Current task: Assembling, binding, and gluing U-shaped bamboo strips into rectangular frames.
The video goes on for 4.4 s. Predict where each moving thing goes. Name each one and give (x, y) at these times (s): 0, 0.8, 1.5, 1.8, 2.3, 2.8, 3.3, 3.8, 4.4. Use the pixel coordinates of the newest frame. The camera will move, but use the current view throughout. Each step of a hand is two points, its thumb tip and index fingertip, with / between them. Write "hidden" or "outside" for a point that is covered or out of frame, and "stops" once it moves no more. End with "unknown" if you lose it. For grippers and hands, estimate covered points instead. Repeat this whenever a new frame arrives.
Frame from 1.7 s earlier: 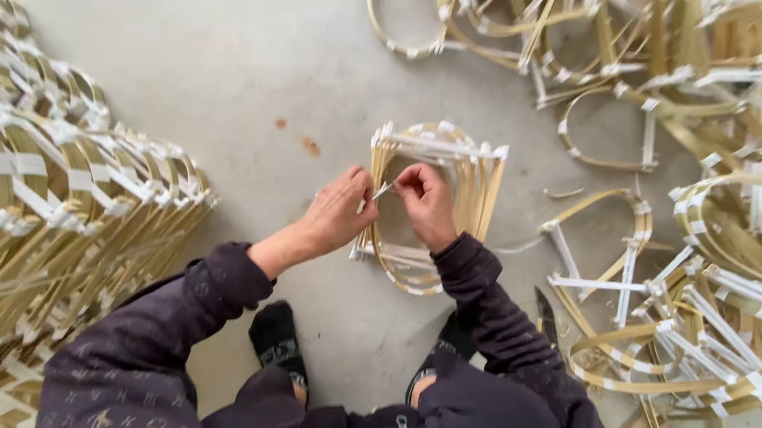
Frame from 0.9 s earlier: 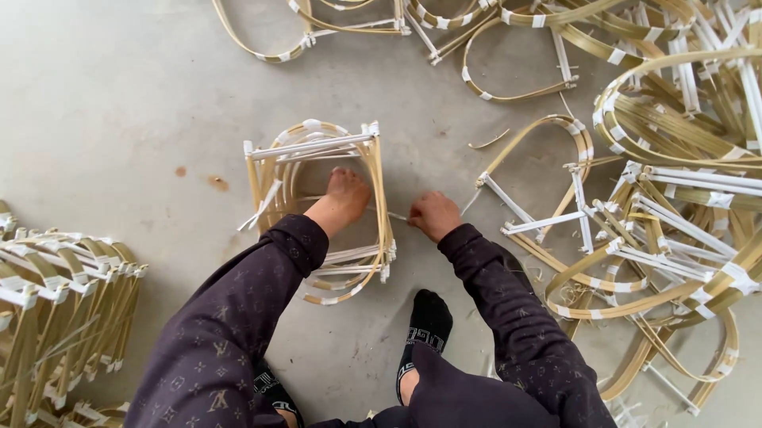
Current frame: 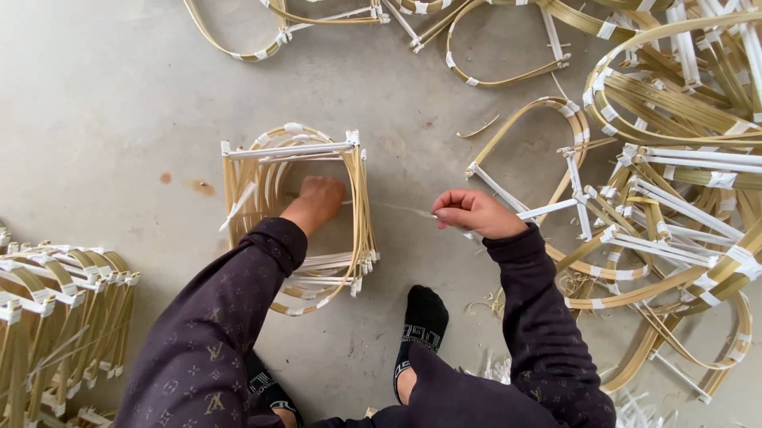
white plastic tie strip: (405, 209) (385, 216) (400, 221) (403, 216) (386, 209) (382, 205) (374, 190) (383, 212) (349, 202)
left hand: (330, 201)/(333, 201) (370, 227)/(364, 220) (391, 234)/(401, 230) (394, 226)/(389, 224) (373, 244)/(392, 228) (358, 219)/(370, 228) (355, 201)/(365, 217) (359, 197)/(359, 225) (333, 188)/(327, 211)
right hand: (443, 214)/(437, 213) (414, 199)/(410, 190) (400, 203)/(398, 183) (417, 210)/(405, 191) (391, 212)/(381, 212) (392, 183)/(393, 197) (382, 171)/(374, 160) (422, 174)/(417, 181) (398, 185)/(387, 193)

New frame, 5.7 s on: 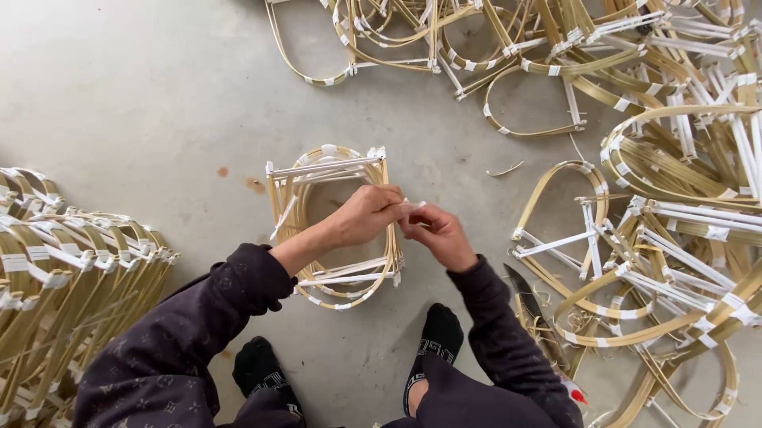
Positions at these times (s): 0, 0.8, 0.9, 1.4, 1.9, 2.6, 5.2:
bundle of U-shaped bamboo frames: (335, 224) (335, 224) (335, 224) (335, 224) (335, 224) (299, 205) hidden
white plastic tie strip: (407, 207) (398, 214) (410, 206) (393, 215) (393, 222) hidden hidden
left hand: (410, 208)/(403, 223) (392, 215)/(392, 213) (397, 212)/(392, 214) (387, 216)/(383, 214) (391, 221)/(380, 220) (394, 241)/(377, 204) (276, 258)/(289, 234)
right hand: (411, 222)/(405, 209) (405, 214)/(405, 211) (410, 208)/(408, 207) (397, 223)/(396, 218) (404, 225)/(394, 221) (412, 237)/(415, 227) (633, 395)/(633, 392)

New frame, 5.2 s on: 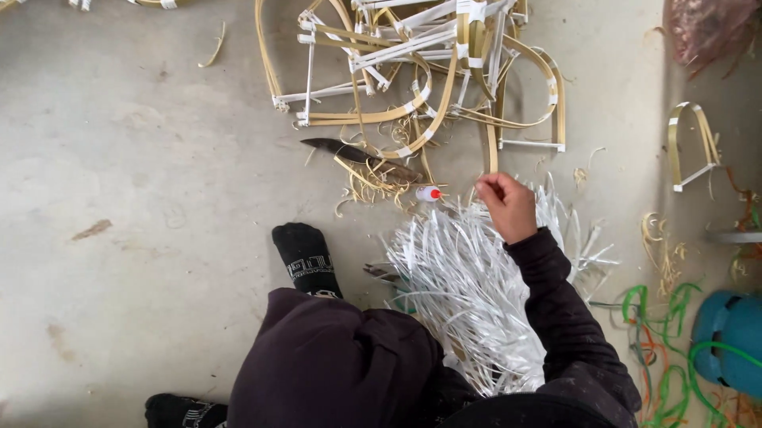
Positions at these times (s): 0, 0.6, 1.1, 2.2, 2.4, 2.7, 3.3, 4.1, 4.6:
pair of translucent plastic strips: (474, 196) (417, 210) (249, 280) outside outside (149, 214) (197, 197) (142, 214) (112, 211)
U-shaped bamboo frame: hidden hidden hidden outside outside outside outside (186, 206) (125, 200)
left hand: (70, 370)/(55, 341) (149, 358)/(135, 326) (262, 276)/(277, 262) (97, 316)/(139, 310) (68, 288)/(131, 295) (116, 244)/(157, 244) (130, 232)/(146, 235) (111, 247)/(100, 238) (106, 255)/(79, 255)
right hand: (482, 183)/(483, 179) (427, 210)/(431, 206) (245, 293)/(238, 282) (125, 321)/outside (86, 302)/(47, 302) (237, 135)/(239, 128) outside (140, 138)/(146, 130) (173, 159)/(172, 142)

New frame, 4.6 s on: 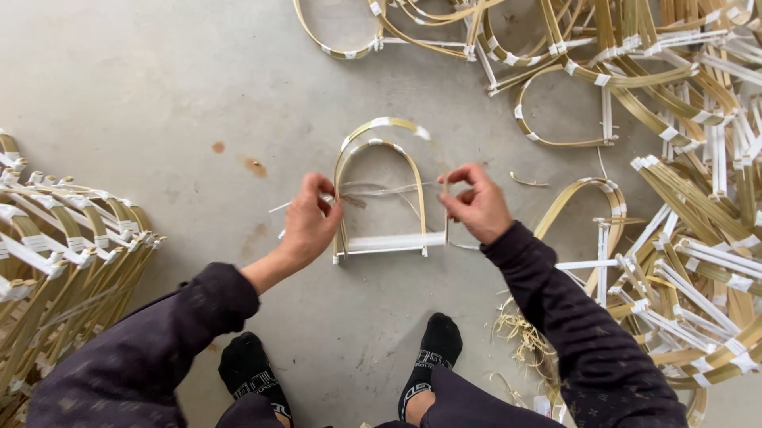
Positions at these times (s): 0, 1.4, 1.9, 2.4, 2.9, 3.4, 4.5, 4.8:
U-shaped bamboo frame: (391, 190) (378, 210) (386, 208) hidden hidden hidden hidden hidden
U-shaped bamboo frame: hidden (640, 142) (584, 121) (453, 157) (400, 188) (382, 206) hidden hidden
U-shaped bamboo frame: hidden hidden hidden (603, 97) (603, 97) (603, 97) (570, 205) (578, 157)
left hand: (340, 205)/(328, 190) (346, 193)/(347, 190) (347, 213)/(342, 183) (343, 211)/(338, 168) (320, 158)/(346, 162) (337, 198)/(327, 170) (342, 178)/(340, 163) (387, 174)/(389, 153)
right hand: (442, 199)/(451, 188) (460, 160)/(463, 150) (583, 157)/(601, 150) (515, 174)/(493, 165) (471, 170)/(449, 169) (584, 152)/(592, 109) (559, 198)/(555, 206) (609, 155)/(592, 144)

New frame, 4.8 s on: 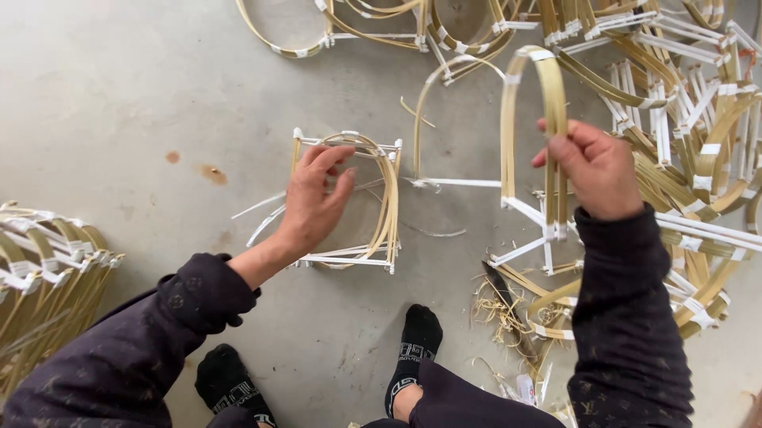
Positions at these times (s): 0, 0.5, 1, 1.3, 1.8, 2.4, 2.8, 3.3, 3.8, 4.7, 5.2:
U-shaped bamboo frame: (533, 143) (534, 63) (354, 199) (355, 201) (354, 205) hidden hidden hidden hidden hidden hidden
U-shaped bamboo frame: (458, 125) (373, 63) (367, 58) (386, 57) (431, 129) (355, 200) (361, 196) hidden hidden hidden hidden
U-shaped bamboo frame: hidden hidden hidden hidden hidden (624, 285) (598, 133) (431, 181) (352, 205) (352, 205) hidden
U-shaped bamboo frame: hidden hidden hidden hidden hidden hidden hidden hidden (658, 177) (452, 135) (349, 191)
left hand: (350, 171)/(350, 150) (273, 155)/(280, 150) (301, 195)/(293, 176) (304, 206)/(295, 180) (284, 174)/(292, 170) (305, 203)/(299, 175) (311, 188)/(302, 160) (315, 179)/(344, 174) (278, 179)/(276, 166) (288, 160)/(291, 142) (282, 160)/(292, 139)
right hand: (560, 138)/(544, 128) (519, 145)/(516, 126) (424, 140)/(404, 123) (413, 117)/(408, 108) (511, 152)/(485, 156) (575, 249)/(600, 234) (667, 154)/(658, 157) (518, 163)/(530, 141) (515, 166)/(532, 138) (472, 225)/(468, 214) (346, 279)/(336, 259)

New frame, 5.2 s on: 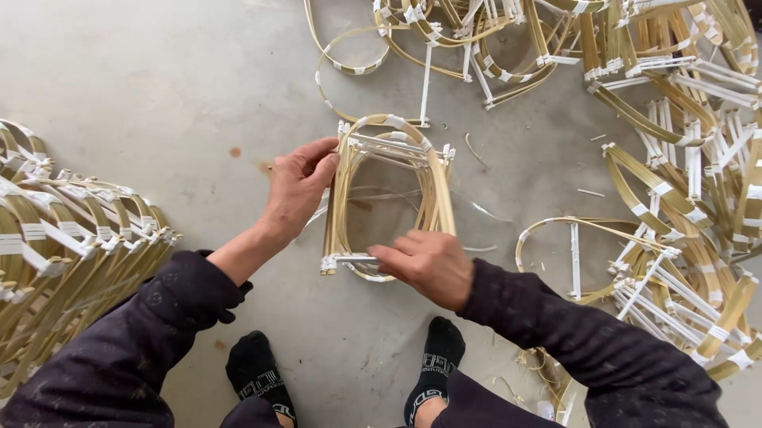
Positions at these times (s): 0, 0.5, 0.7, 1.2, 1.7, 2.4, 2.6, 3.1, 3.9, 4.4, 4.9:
U-shaped bamboo frame: (583, 262) (583, 262) (583, 262) (576, 276) (519, 170) (408, 209) (407, 207) (404, 198) (401, 178) stops
left hand: (335, 155)/(343, 138) (342, 187)/(339, 159) (353, 187)/(349, 159) (343, 188)/(334, 163) (350, 162)/(360, 149) (332, 200)/(356, 183) (352, 179)/(326, 149) (335, 179)/(356, 189) (310, 187)/(308, 192) (306, 190)/(302, 193) (318, 210)/(320, 203)
right hand: (383, 271)/(375, 250) (554, 284)/(555, 282) (540, 277)/(548, 256) (524, 288)/(523, 290) (619, 207)/(600, 195) (468, 250)/(454, 232) (472, 210)/(476, 177) (461, 193)/(432, 195) (401, 265)/(396, 251) (403, 273)/(395, 258) (431, 283)/(407, 272)

